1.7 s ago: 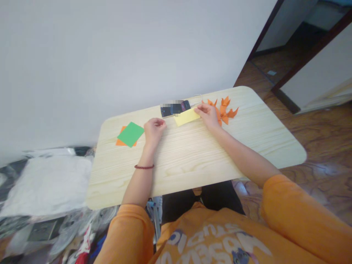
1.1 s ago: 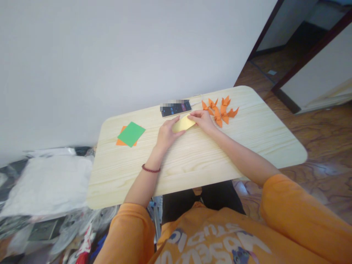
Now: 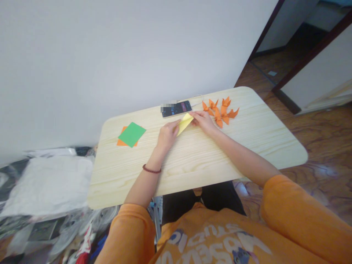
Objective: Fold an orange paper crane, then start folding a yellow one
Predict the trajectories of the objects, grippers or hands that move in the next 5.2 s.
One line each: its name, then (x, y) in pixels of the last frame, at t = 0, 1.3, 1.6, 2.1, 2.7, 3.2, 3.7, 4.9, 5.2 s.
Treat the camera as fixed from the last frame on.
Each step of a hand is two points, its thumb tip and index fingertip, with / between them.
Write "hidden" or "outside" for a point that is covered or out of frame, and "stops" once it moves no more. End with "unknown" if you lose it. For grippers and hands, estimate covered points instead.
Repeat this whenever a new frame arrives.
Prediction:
yellow origami paper: (185, 122) (179, 123) (179, 122) (179, 124) (178, 123) (181, 122) (179, 128) stops
left hand: (178, 126)/(182, 120) (177, 122)/(170, 106) (173, 121)/(175, 116) (180, 121)/(179, 115) (179, 123)/(172, 113) (178, 122)/(176, 117) (179, 121)/(174, 117) (180, 121)/(177, 121) (180, 121)/(176, 121)
right hand: (188, 112)/(188, 118) (186, 127)/(182, 125) (189, 126)/(182, 122) (182, 125)/(182, 120) (182, 125)/(182, 122) (184, 119)/(186, 119) (182, 124)/(183, 118) (183, 123)/(185, 121) (183, 123)/(184, 121)

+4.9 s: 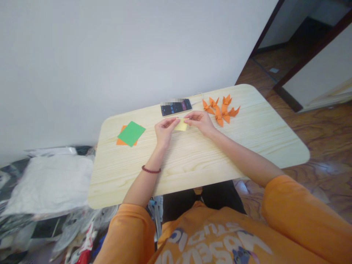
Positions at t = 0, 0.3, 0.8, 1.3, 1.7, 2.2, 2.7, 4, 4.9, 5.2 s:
yellow origami paper: (181, 126) (181, 126) (181, 126) (181, 126) (181, 125) (180, 125) (182, 125) (188, 120) (186, 127) (184, 126)
right hand: (183, 122)/(185, 119) (183, 122)/(184, 120) (183, 122)/(185, 119) (183, 123)/(185, 119) (183, 122)/(185, 119) (184, 118)/(185, 119) (181, 117)/(187, 124) (186, 112)/(189, 116) (182, 118)/(184, 119) (184, 119)/(184, 121)

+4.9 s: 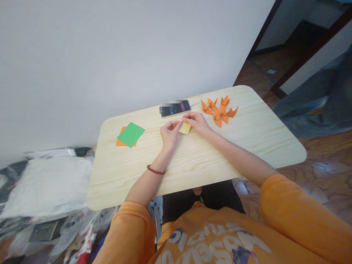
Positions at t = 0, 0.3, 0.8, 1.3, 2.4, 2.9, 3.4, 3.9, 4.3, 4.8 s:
yellow origami paper: (185, 128) (183, 127) (178, 123) (180, 123) (178, 121) (179, 118) (181, 117) (181, 117) (180, 119) (178, 119)
left hand: (182, 122)/(180, 123) (181, 121)/(178, 122) (173, 119)/(171, 120) (176, 117)/(175, 116) (174, 119)/(170, 120) (186, 125)/(178, 122) (184, 123)/(179, 117) (183, 123)/(178, 116) (181, 121)/(177, 117) (176, 118)/(175, 122)

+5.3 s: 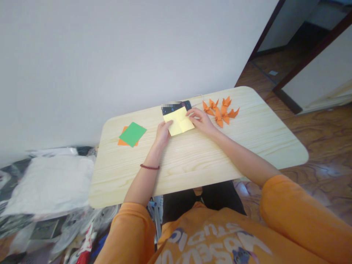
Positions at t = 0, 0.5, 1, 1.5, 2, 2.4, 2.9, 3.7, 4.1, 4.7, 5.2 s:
left hand: (174, 121)/(175, 119) (181, 124)/(179, 120) (183, 127)/(178, 116) (180, 120)/(179, 118) (181, 121)/(175, 119) (181, 121)/(177, 116) (179, 119)/(177, 118) (179, 119)/(176, 119) (175, 118)/(172, 118) stops
right hand: (189, 118)/(186, 116) (185, 127)/(184, 126) (185, 127)/(189, 126) (185, 124)/(193, 122) (186, 123)/(191, 112) (186, 123)/(188, 110) (186, 124)/(187, 112) (186, 124)/(188, 114) (184, 126)/(186, 116) (184, 123)/(187, 120) (187, 118)/(191, 120)

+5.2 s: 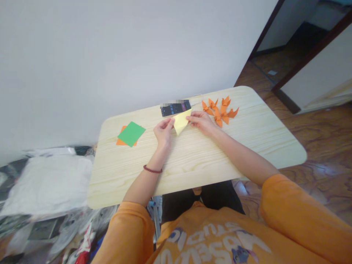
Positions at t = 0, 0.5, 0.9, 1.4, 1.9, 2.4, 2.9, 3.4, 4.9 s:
yellow origami paper: (181, 121) (182, 123) (182, 123) (180, 123) (178, 117) (181, 115) (182, 110) (177, 109) (184, 117)
left hand: (175, 118)/(172, 119) (177, 120)/(173, 120) (176, 119)/(172, 120) (174, 119)/(170, 120) (171, 116)/(169, 117) (173, 113)/(171, 113) (173, 110)/(172, 109) (168, 112)/(167, 111) (182, 115)/(180, 116)
right hand: (186, 118)/(190, 119) (189, 114)/(194, 115) (191, 109)/(195, 113) (188, 108)/(187, 117) (179, 116)/(183, 125) (178, 116)/(182, 122) (181, 113)/(184, 120) (178, 118)/(182, 125) (187, 116)/(190, 119)

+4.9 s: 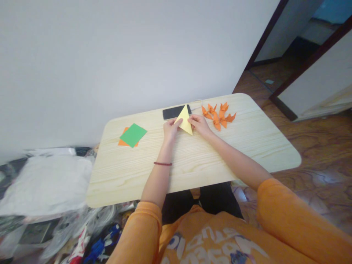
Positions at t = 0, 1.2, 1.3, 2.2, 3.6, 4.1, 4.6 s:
yellow origami paper: (184, 120) (164, 114) (172, 114) (187, 115) (186, 120) (185, 123) (185, 124)
left hand: (182, 118)/(181, 119) (163, 119)/(162, 116) (171, 119)/(168, 117) (179, 116)/(177, 117) (186, 128)/(184, 120) (184, 120)/(182, 116) (183, 120)/(180, 115)
right hand: (187, 119)/(190, 123) (186, 119)/(182, 108) (187, 120)/(185, 107) (191, 113)/(189, 119) (187, 123)/(188, 121) (187, 125)/(191, 123) (186, 126)/(192, 124)

